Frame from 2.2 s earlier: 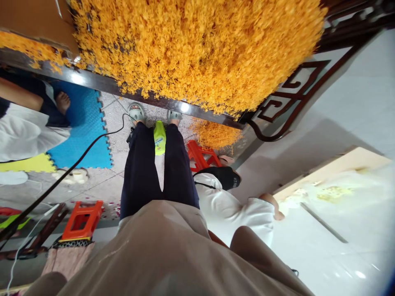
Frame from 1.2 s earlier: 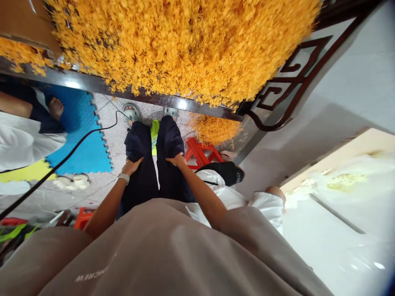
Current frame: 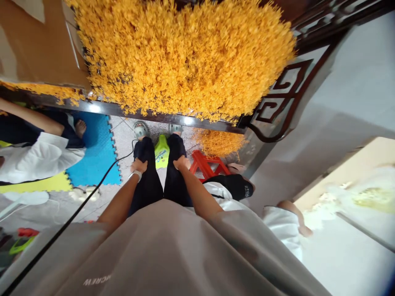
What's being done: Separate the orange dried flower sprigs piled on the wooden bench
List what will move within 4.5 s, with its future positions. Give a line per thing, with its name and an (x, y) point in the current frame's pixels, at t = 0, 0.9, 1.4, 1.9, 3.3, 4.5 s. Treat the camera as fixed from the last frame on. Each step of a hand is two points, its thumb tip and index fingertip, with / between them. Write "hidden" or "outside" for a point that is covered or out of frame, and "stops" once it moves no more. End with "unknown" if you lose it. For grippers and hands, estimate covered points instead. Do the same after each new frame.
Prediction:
left hand: (148, 159)/(138, 159) (149, 166)/(139, 164) (147, 153)/(140, 152) (147, 153)/(141, 151) (133, 138)/(131, 137) (145, 134)/(141, 132)
right hand: (176, 159)/(182, 157) (178, 163)/(183, 161) (177, 151)/(181, 150) (176, 148)/(180, 147) (180, 154)/(184, 152) (175, 152)/(180, 151)

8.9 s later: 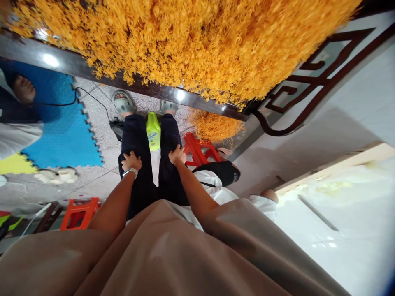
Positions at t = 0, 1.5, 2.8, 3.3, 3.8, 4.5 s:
left hand: (140, 156)/(133, 152) (128, 115)/(120, 100) (161, 135)/(162, 126) (170, 144)/(173, 134) (164, 145)/(167, 135) (164, 143)/(166, 134)

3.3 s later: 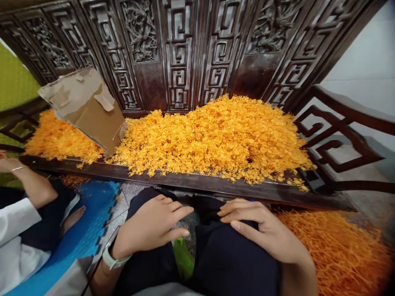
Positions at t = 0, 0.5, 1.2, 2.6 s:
large tangled bunch of orange sprigs: hidden hidden (187, 80) (151, 108)
left hand: (188, 232)/(192, 210) (176, 231)/(181, 209) (176, 223)/(180, 207) (159, 149)/(147, 137)
right hand: (230, 225)/(220, 224) (233, 203)/(226, 206) (209, 174)/(209, 174) (165, 118)/(166, 95)

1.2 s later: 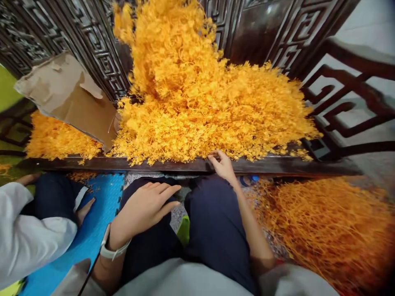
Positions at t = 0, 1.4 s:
large tangled bunch of orange sprigs: (170, 49) (139, 93)
left hand: (177, 204)/(180, 190) (155, 137)/(141, 126)
right hand: (209, 155)/(209, 156) (157, 102)/(153, 75)

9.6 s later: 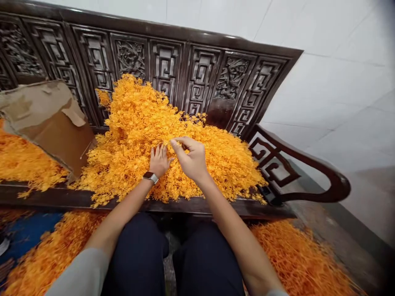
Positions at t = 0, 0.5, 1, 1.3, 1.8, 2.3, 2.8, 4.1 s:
large tangled bunch of orange sprigs: (139, 136) (144, 134) (149, 132) (147, 131) (140, 134) (138, 128) (143, 129) (143, 129)
thin orange flower sprig: (177, 143) (187, 141) (198, 139) (220, 135) (237, 142) hidden hidden hidden
small orange flower sprig: hidden hidden hidden hidden hidden hidden (234, 160) (282, 146)
right hand: (172, 141)/(169, 144) (123, 164)/(126, 170) (193, 140)/(193, 144) (220, 133)/(219, 139) (258, 140)/(249, 145) unknown

